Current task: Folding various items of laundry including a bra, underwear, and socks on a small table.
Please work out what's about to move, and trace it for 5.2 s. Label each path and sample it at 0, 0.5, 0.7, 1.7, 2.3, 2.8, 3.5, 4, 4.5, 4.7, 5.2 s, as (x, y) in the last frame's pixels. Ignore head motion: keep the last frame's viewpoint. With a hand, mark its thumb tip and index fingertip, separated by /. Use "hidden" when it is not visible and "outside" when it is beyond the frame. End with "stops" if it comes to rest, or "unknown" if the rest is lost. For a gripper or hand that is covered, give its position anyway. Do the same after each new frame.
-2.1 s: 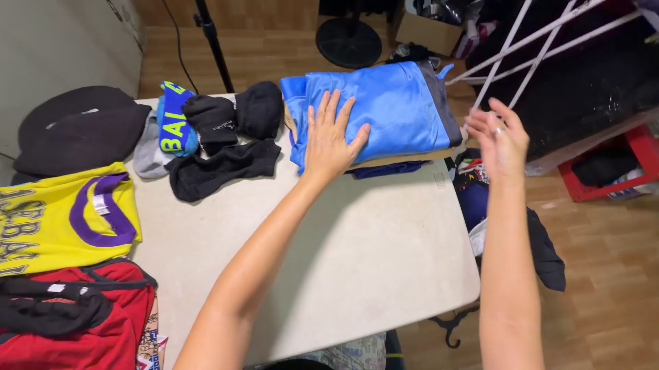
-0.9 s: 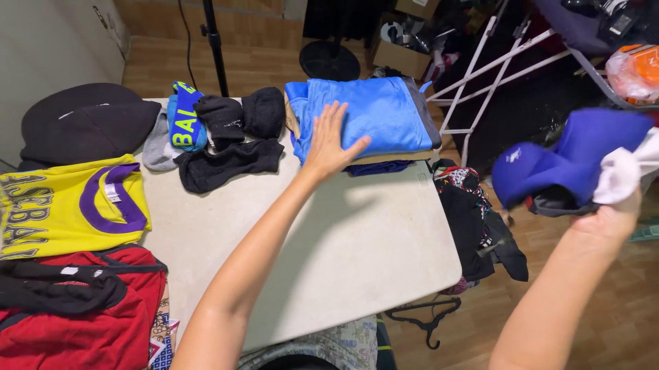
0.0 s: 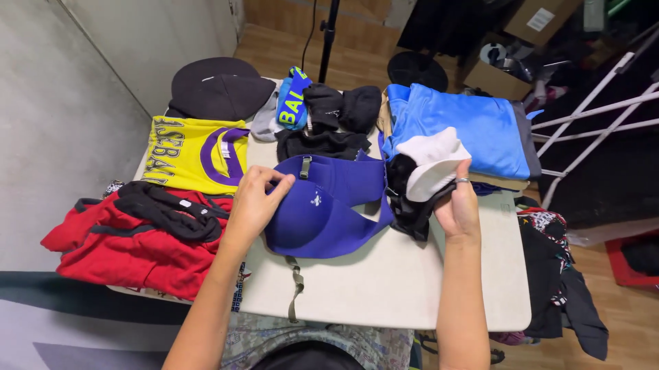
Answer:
purple bra: (324, 202) (310, 201) (291, 160) (383, 162) (382, 123) (243, 82) (232, 89) (187, 203) (199, 213) (212, 160) (266, 79)
white ankle sock: (433, 161) (452, 173) (431, 173) (370, 213) stops
left hand: (290, 179)/(282, 176) (284, 197)/(289, 185) (240, 119)/(260, 113) (335, 166)/(335, 155) (368, 188)/(372, 175) (225, 28)/(243, 28) (175, 59)/(173, 64) (123, 189)/(143, 181) (175, 193)/(176, 191) (178, 128)/(194, 133) (220, 81)/(229, 86)
right hand: (468, 158)/(440, 149) (494, 164)/(459, 141) (490, 170)/(445, 165) (440, 146)/(432, 134) (460, 92)/(451, 77) (436, 138)/(420, 135) (393, 166)/(383, 166) (389, 170)/(380, 169) (388, 172)/(379, 170) (389, 169)/(380, 168) (411, 160)/(402, 159)

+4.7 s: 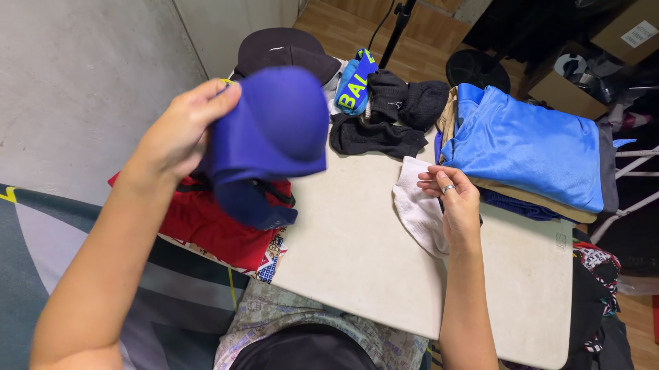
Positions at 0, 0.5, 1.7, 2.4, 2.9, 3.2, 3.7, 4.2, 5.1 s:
purple bra: (268, 134) (341, 56) (297, 168) stops
white ankle sock: (418, 208) (418, 208) (430, 206) (511, 173) (529, 216) (545, 222) (528, 219) (473, 203) (405, 164)
black underwear: (459, 212) (459, 212) (459, 212) (459, 212) (459, 212) (459, 212) (471, 158) (426, 123) (380, 140)
black sock with white logo: (387, 95) (387, 95) (387, 95) (393, 100) (406, 135) (368, 177) stops
left hand: (240, 96)/(252, 103) (290, 52)/(297, 59) (372, 163)/(380, 158) (382, 118)/(391, 78) (396, 138)/(412, 104) (401, 216)/(436, 181) (463, 131)/(454, 136) (437, 68)/(418, 89) (433, 54)/(419, 59)
right hand: (440, 173)/(430, 169) (467, 167)/(457, 164) (446, 218)/(456, 214) (526, 190)/(557, 166) (573, 196)/(599, 184) (573, 199)/(600, 177) (563, 195)/(585, 171) (511, 176)/(508, 162) (395, 111)/(414, 90)

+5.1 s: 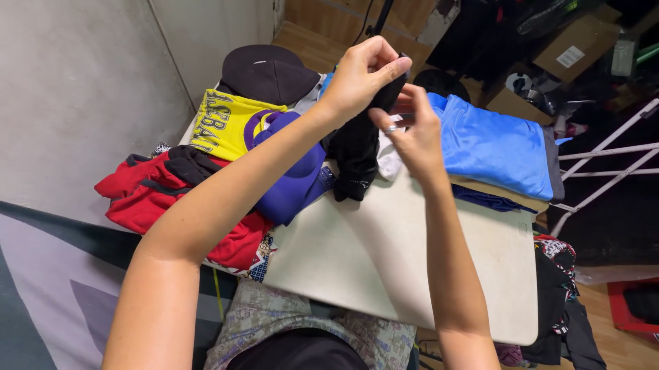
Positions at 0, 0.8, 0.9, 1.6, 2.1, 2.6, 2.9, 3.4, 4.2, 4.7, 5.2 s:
black underwear: (368, 128) (450, 149) (457, 154) (471, 166) (456, 164) (431, 205) (427, 203) (424, 201) (429, 189) (451, 175) (488, 170)
left hand: (407, 62)/(395, 66) (390, 126)/(387, 111) (383, 117)/(381, 106) (360, 105)/(380, 90) (387, 109)/(402, 106) (352, 225)/(370, 212) (347, 238)/(366, 221) (338, 240)/(353, 219) (352, 191)/(359, 189) (369, 151)/(357, 143) (390, 145)/(390, 122)
right hand: (377, 110)/(392, 92) (543, 137)/(525, 136) (530, 163)/(531, 156) (569, 204)/(567, 184) (553, 224)/(531, 185) (493, 280)/(496, 271) (485, 290)/(481, 273) (504, 292)/(502, 287) (515, 244)/(500, 235) (549, 211)/(554, 212) (586, 215)/(603, 207)

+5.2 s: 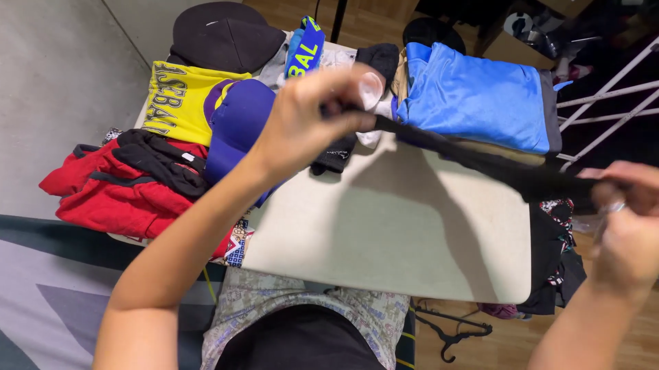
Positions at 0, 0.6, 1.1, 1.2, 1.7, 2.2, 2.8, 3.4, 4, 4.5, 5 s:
black underwear: (479, 162) (392, 214) (390, 204) (390, 203) (387, 202) (394, 198) (394, 197) (400, 202) (402, 202) (403, 209) (401, 208)
left hand: (368, 123)/(366, 96) (315, 240)/(316, 230) (317, 210)/(313, 204) (316, 212)/(312, 198) (319, 236)/(324, 223) (321, 196)/(318, 191) (330, 221)/(335, 214) (332, 189)/(328, 182) (374, 180)/(376, 173) (381, 193)/(380, 185) (372, 213)/(374, 199)
right hand: (589, 187)/(608, 179) (475, 281)/(469, 271) (470, 244)/(472, 233) (469, 242)/(471, 231) (460, 258)/(459, 245) (479, 226)/(479, 217) (460, 238)/(459, 227) (485, 220)/(485, 212) (419, 186)/(426, 175) (430, 212)/(433, 206) (408, 227)/(401, 208)

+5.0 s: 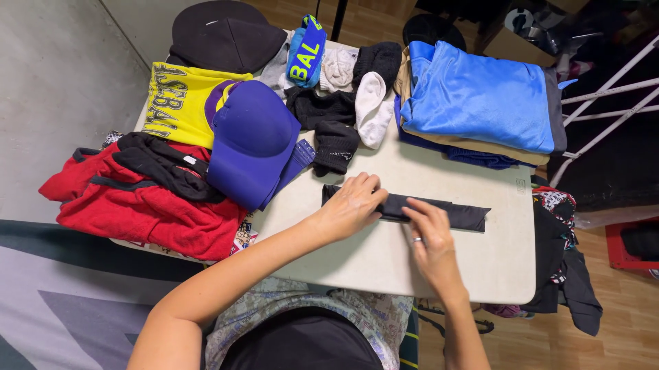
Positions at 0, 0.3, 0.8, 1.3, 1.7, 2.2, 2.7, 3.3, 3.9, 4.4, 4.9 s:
black underwear: (406, 209) (408, 207) (423, 210) (442, 214) (435, 213) (425, 212) (409, 210) (413, 210) (409, 194) (392, 216) (394, 212)
left hand: (376, 214)/(378, 199) (346, 202)/(346, 184) (383, 196)/(377, 180) (422, 204)/(418, 206) (397, 214)/(406, 206) (387, 211)/(402, 198) (389, 199)/(397, 190) (402, 215)/(398, 194) (413, 211)/(396, 193) (380, 207)/(377, 191) (375, 216)/(386, 195)
right hand: (413, 227)/(406, 208) (389, 227)/(392, 205) (383, 232)/(390, 211) (406, 237)/(409, 219) (473, 222)/(494, 226) (455, 205)/(466, 204) (432, 215)/(429, 203) (438, 240)/(419, 217) (422, 212)/(428, 202) (408, 212)/(395, 200) (406, 215)/(407, 197)

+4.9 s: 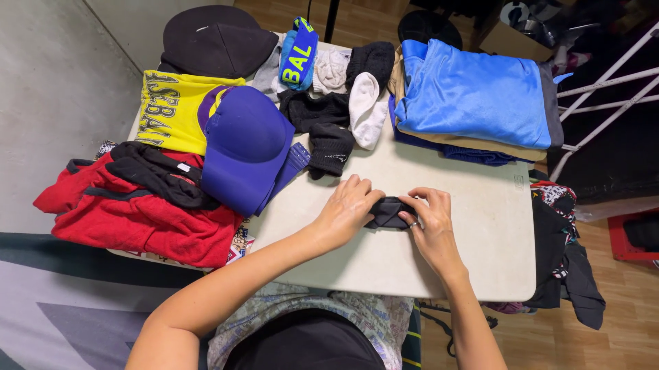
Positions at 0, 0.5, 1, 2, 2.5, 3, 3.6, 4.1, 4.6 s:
black underwear: (389, 213) (392, 212) (396, 212) (393, 211) (383, 197) (378, 195) (379, 200) (379, 208) (384, 181)
left hand: (370, 218)/(380, 196) (376, 219)/(378, 209) (380, 216)/(389, 196) (387, 204)/(383, 191) (375, 185)/(367, 173) (359, 189)/(362, 179) (358, 200)/(366, 190) (368, 198)/(374, 189) (379, 169)/(385, 153)
right hand: (401, 215)/(401, 198) (411, 219)/(408, 212) (412, 218)/(409, 206) (406, 225)/(406, 213) (391, 192)/(400, 188) (394, 195)/(397, 185) (382, 193)/(383, 189) (379, 197)/(371, 187) (389, 166)/(383, 155)

